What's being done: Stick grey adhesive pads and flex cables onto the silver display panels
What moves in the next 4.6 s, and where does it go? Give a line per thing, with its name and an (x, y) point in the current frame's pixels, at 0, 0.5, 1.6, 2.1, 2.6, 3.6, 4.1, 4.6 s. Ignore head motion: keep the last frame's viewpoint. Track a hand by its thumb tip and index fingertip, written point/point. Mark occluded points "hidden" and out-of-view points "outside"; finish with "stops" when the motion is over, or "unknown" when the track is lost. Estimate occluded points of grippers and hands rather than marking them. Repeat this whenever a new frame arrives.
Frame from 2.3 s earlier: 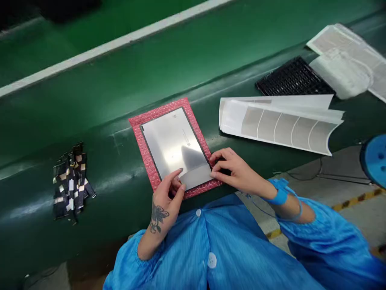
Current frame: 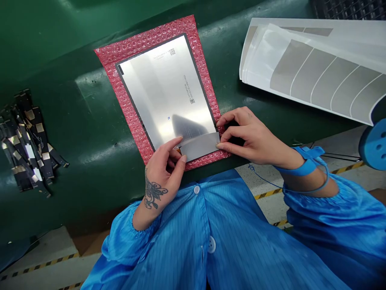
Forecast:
left hand: (183, 157)/(182, 139) (183, 157)/(183, 140) (182, 157)/(186, 142) (183, 157)/(187, 143) (178, 163)/(172, 146) (199, 165)/(177, 138) (167, 174)/(134, 153) (42, 157)/(44, 154)
right hand: (218, 145)/(224, 147) (218, 146)/(224, 148) (218, 145)/(223, 149) (218, 145)/(222, 148) (235, 132)/(235, 131) (221, 150)/(241, 119) (176, 177)/(168, 147) (180, 173)/(170, 146)

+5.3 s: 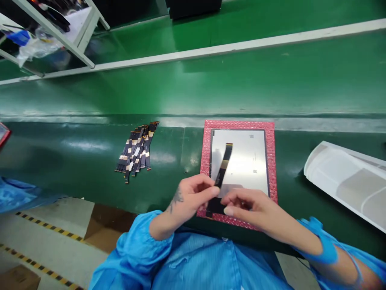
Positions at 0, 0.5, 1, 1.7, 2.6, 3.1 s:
black flex cable: (221, 176) (240, 167) (236, 170) stops
left hand: (219, 188)/(210, 193) (223, 190)/(228, 187) (221, 206)/(228, 203) (219, 208)/(228, 206) (216, 210)/(227, 207) (219, 212)/(229, 203)
right hand: (225, 205)/(226, 210) (235, 184)/(239, 193) (233, 186)/(235, 194) (230, 188)/(233, 195) (231, 190)/(232, 196) (238, 178)/(242, 163)

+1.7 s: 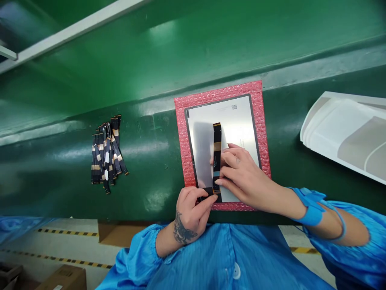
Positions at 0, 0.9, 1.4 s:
right hand: (216, 177)/(221, 182) (217, 178)/(221, 183) (223, 164)/(225, 145)

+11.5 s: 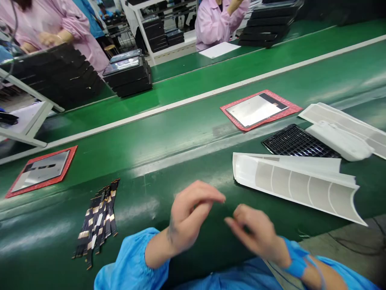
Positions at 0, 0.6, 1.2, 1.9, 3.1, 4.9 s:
white backing sheet of grey pads: (293, 184) (304, 184) (308, 172) (311, 177) (309, 185) (296, 183)
grey adhesive pad: (263, 175) (263, 175) (263, 175) (275, 172) hidden (244, 217)
left hand: (210, 204)/(222, 208) (265, 174)/(264, 164) (271, 170)/(272, 172) (273, 168)/(275, 174) (269, 168)/(272, 174) unknown
right hand: (230, 220)/(238, 234) (271, 170)/(273, 166) (286, 159)/(277, 163) (286, 164)/(277, 160) (284, 166)/(277, 172) (280, 221)/(271, 231)

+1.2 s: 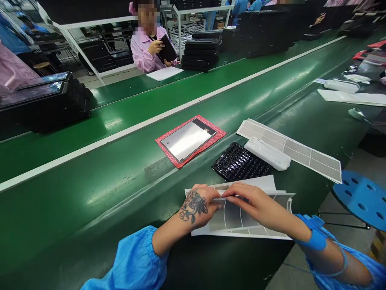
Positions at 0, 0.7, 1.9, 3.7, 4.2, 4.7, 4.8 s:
white backing sheet of grey pads: (244, 216) (247, 225) (252, 219) (245, 208) stops
grey adhesive pad: (217, 213) (223, 209) hidden outside outside (230, 271) (231, 263)
left hand: (220, 204)/(221, 207) (219, 207)/(222, 214) (217, 204)/(221, 211) unknown
right hand: (227, 196)/(222, 199) (225, 208)/(220, 199) (228, 203)/(224, 209) outside outside outside outside

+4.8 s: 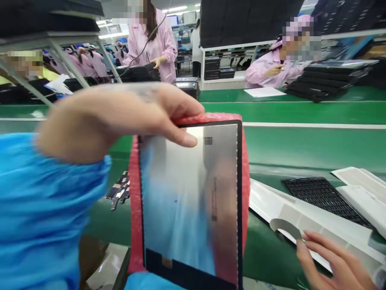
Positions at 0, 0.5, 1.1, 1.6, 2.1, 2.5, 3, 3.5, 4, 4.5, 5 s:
silver display panel on red bubble wrap: (190, 197) (203, 211) (203, 202) stops
grey adhesive pad: (285, 228) (239, 220) (204, 208) (206, 206) (207, 223) (210, 238) (211, 241) stops
left hand: (176, 105)/(177, 122) (205, 178)/(210, 173) (197, 208)/(193, 206) (194, 205)/(190, 210) (196, 223)/(189, 229) (197, 235)/(193, 243) (197, 239)/(194, 245) stops
right hand: (295, 241)/(297, 246) (253, 228)/(252, 232) (214, 210)/(213, 214) (219, 208)/(222, 219) (222, 225)/(222, 233) (228, 243)/(227, 248) (227, 246)/(227, 253) stops

